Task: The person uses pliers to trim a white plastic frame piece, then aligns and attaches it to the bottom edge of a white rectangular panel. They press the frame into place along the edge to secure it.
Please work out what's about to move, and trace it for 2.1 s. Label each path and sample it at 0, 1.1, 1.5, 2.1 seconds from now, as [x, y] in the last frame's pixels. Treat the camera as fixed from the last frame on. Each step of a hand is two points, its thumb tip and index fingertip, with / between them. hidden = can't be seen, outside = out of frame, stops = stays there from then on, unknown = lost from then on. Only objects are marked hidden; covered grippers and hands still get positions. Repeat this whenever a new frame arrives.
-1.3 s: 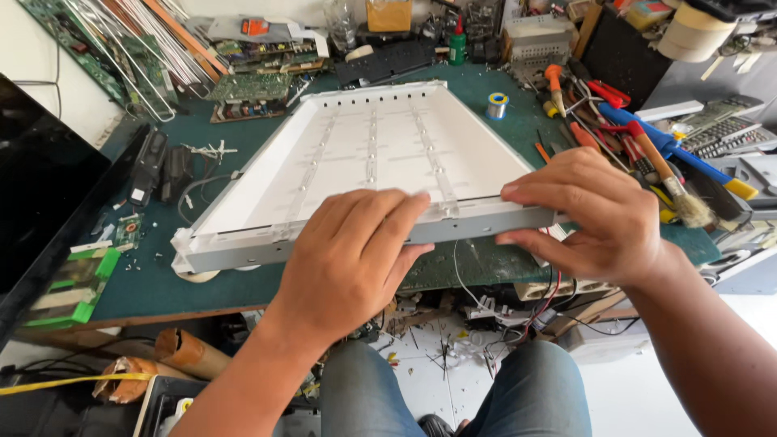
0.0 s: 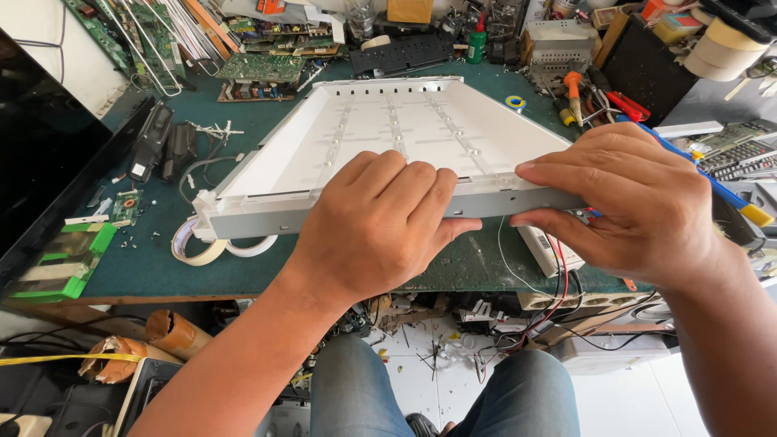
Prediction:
white rectangular backlight panel with plastic edge frame: [391, 146] [393, 254] [393, 260] [398, 268]
left hand: [488, 220]/[436, 186] [428, 349]/[411, 327] [426, 340]/[412, 328] [425, 339]/[417, 327]
right hand: [511, 222]/[527, 176] [463, 347]/[464, 323] [464, 350]/[468, 318] [527, 351]/[529, 340]

